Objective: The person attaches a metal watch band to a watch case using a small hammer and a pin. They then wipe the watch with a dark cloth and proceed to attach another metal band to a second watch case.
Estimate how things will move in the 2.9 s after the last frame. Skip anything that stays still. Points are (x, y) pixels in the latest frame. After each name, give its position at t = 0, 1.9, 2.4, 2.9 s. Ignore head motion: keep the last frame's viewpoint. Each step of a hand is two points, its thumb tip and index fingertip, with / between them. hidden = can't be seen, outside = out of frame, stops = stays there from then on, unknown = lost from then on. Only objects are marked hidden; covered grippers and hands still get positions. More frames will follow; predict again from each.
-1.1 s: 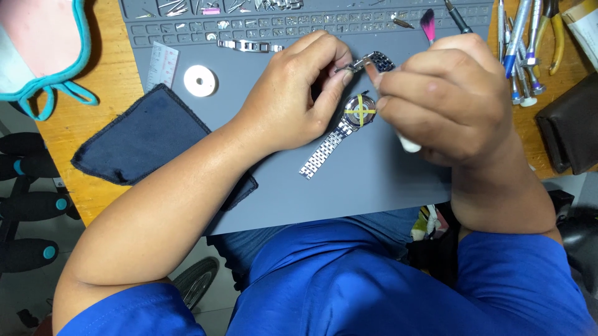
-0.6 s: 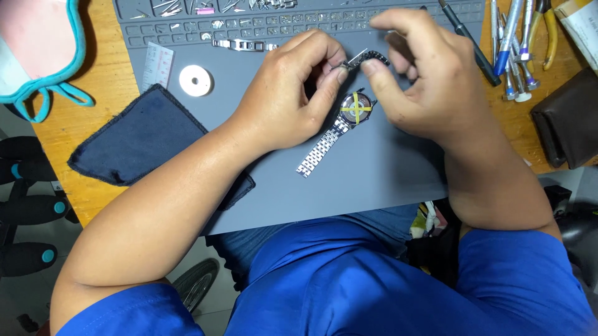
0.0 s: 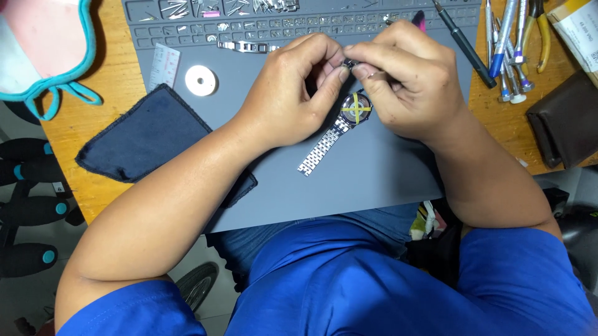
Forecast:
detached metal watch band: (353, 64) (351, 46) stops
left hand: (342, 72)/(330, 78) (332, 51)/(321, 61) (327, 51)/(327, 56) (332, 52)/(321, 62)

